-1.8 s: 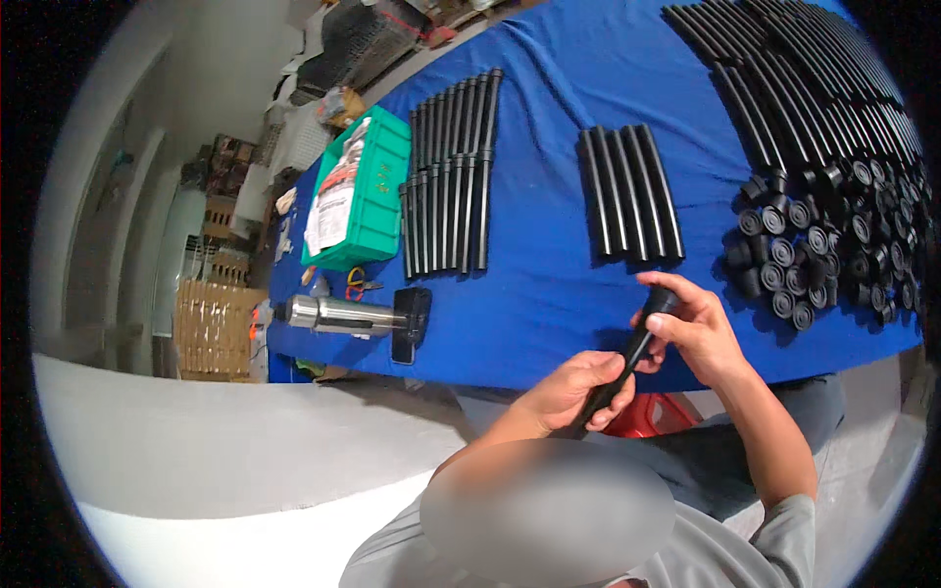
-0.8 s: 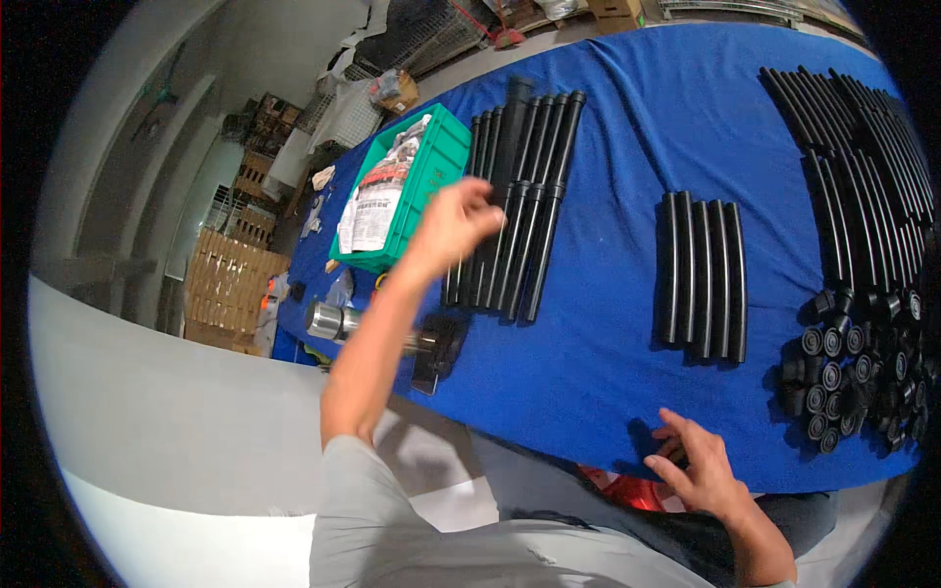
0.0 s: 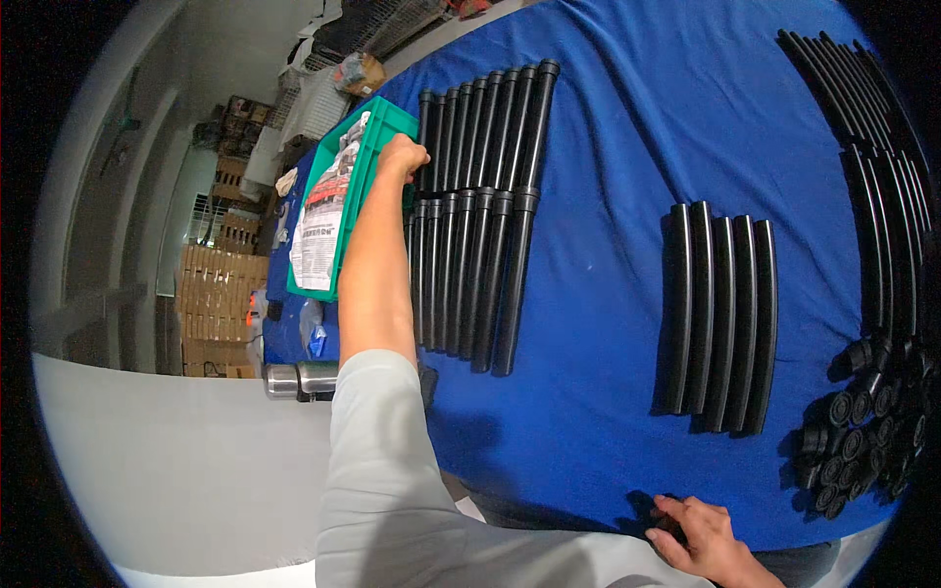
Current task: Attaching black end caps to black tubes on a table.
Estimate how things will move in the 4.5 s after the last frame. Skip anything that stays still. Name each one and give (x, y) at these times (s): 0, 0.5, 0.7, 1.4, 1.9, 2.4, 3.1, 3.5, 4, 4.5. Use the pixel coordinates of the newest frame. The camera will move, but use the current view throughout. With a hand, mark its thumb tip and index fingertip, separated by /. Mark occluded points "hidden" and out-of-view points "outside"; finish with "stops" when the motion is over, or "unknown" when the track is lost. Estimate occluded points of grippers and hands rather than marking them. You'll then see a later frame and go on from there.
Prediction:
black tube: (679, 309) (679, 309) (679, 309) (661, 304) (650, 296) (650, 295) (655, 278) (585, 499) (589, 568) (586, 576)
left hand: (427, 156)/(415, 161) (436, 154)/(414, 156) (439, 135)/(415, 127) (657, 290)/(634, 270) (650, 274)/(625, 251) (649, 272)/(621, 249) (662, 264)/(618, 216) (576, 500)/(589, 457) (565, 564)/(599, 529) (570, 551)/(592, 543)
right hand: (652, 538)/(658, 500) (650, 537)/(660, 504) (640, 536)/(646, 504) (830, 433)/(841, 429) (857, 341)/(866, 337) (699, 482)/(705, 478) (637, 533)/(661, 530) (623, 563)/(643, 498) outside/(584, 561) (605, 584)/(597, 552)

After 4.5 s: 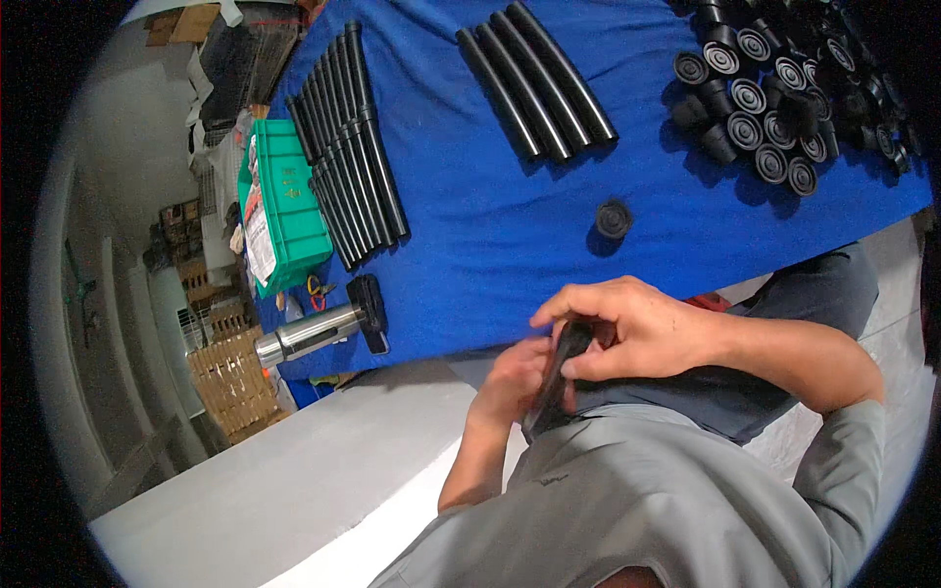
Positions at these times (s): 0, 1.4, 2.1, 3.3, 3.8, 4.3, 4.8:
black tube: (556, 376) (563, 371) (497, 332) (505, 271) (523, 251) (520, 264) (520, 275)
left hand: (545, 369)/(570, 355) (556, 381)/(578, 362) (491, 367)/(515, 305) (536, 279)/(522, 235) (550, 259)/(536, 211) (552, 270)/(550, 217) (555, 277)/(557, 228)
right hand: (571, 371)/(542, 337) (573, 382)/(545, 343) (572, 384)/(575, 341) (613, 244)/(592, 191) (602, 229)/(580, 190) (608, 239)/(594, 206) (610, 253)/(595, 217)

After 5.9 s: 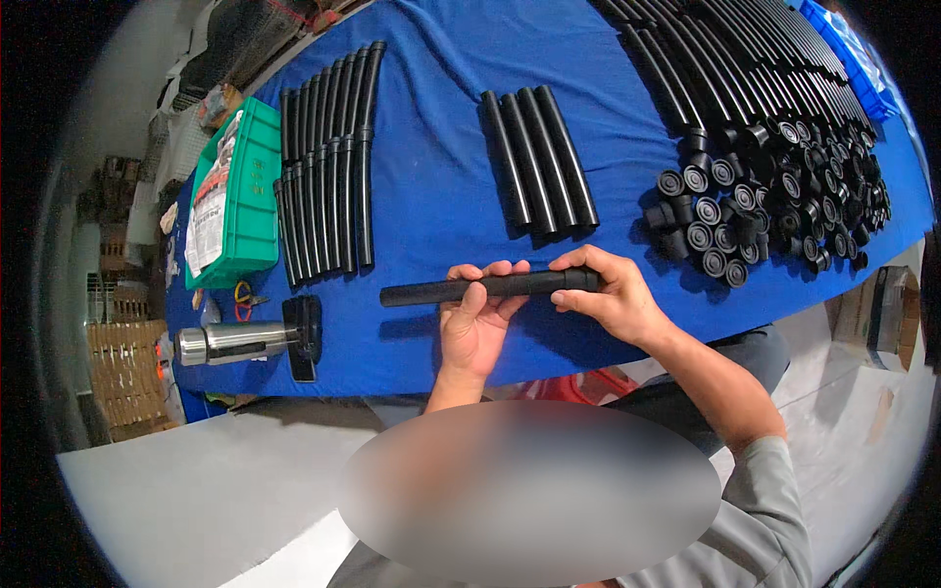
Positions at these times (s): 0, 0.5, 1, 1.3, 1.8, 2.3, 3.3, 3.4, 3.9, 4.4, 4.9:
black end cap: (582, 279) (577, 272) (578, 282) (573, 289) (572, 291) (570, 285) (564, 292) (565, 291) (567, 294) (576, 288) (565, 292)

